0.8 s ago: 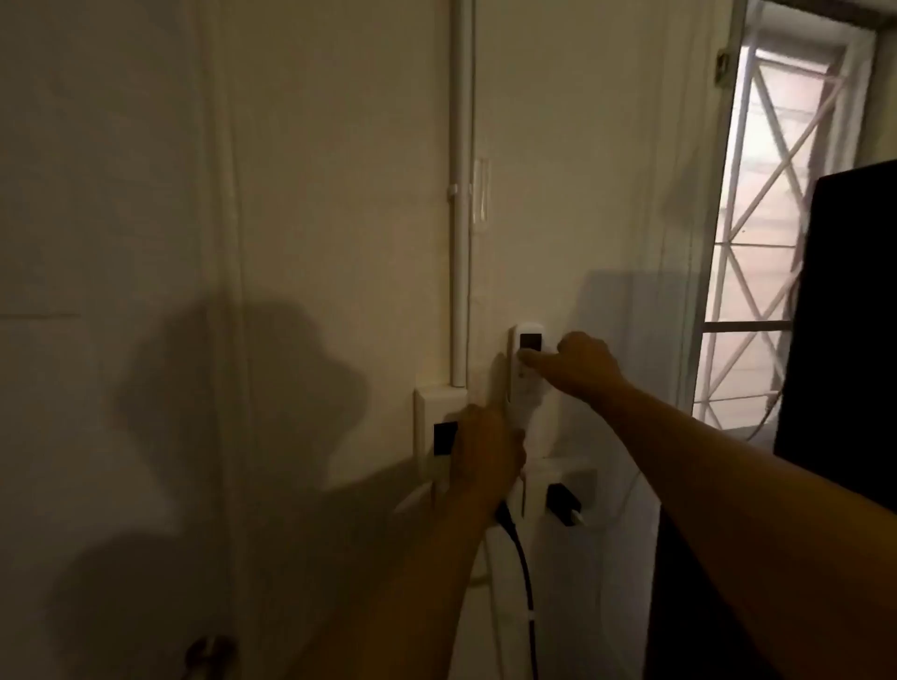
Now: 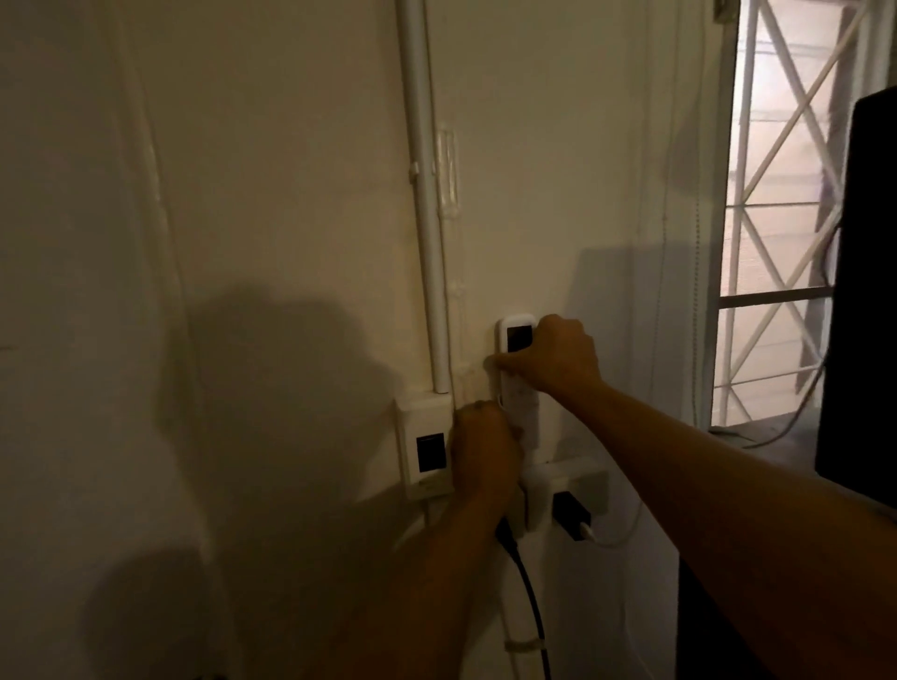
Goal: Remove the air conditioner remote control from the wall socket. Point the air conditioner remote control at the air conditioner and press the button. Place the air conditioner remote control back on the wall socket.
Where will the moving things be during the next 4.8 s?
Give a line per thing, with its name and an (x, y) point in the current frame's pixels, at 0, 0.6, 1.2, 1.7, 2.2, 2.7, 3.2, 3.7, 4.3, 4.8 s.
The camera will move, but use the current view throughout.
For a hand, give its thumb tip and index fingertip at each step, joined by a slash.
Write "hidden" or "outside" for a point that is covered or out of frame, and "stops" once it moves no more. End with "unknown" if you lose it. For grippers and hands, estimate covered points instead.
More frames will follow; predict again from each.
white air conditioner remote control: (520, 372) (552, 262) (533, 246) (638, 150) outside outside outside outside outside outside
left hand: (505, 425)/(501, 430) (520, 286)/(529, 301) (534, 269)/(530, 267) (641, 177)/(631, 181) outside outside outside outside outside outside/(689, 39)
right hand: (487, 361)/(529, 350) (517, 227)/(562, 217) (548, 277)/(545, 266) (654, 186)/(652, 170) outside outside outside outside outside outside

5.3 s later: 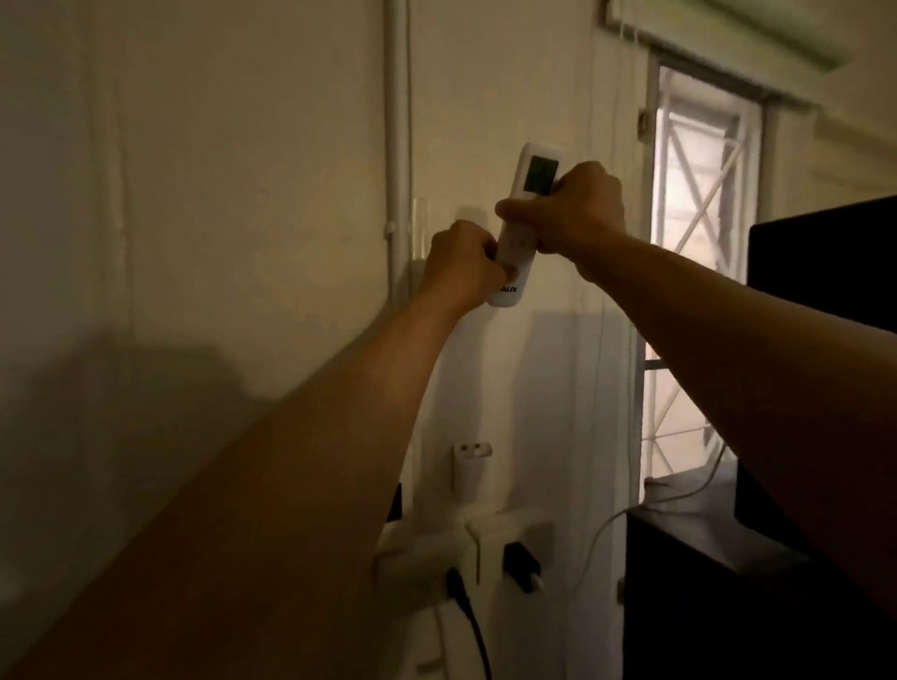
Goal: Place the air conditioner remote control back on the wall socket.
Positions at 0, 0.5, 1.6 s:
white air conditioner remote control: (526, 224) (491, 336) (482, 401)
left hand: (513, 271)/(498, 263) (483, 374)/(472, 368) (476, 456)/(461, 457)
right hand: (495, 201)/(540, 190) (468, 320)/(500, 310) (458, 388)/(489, 384)

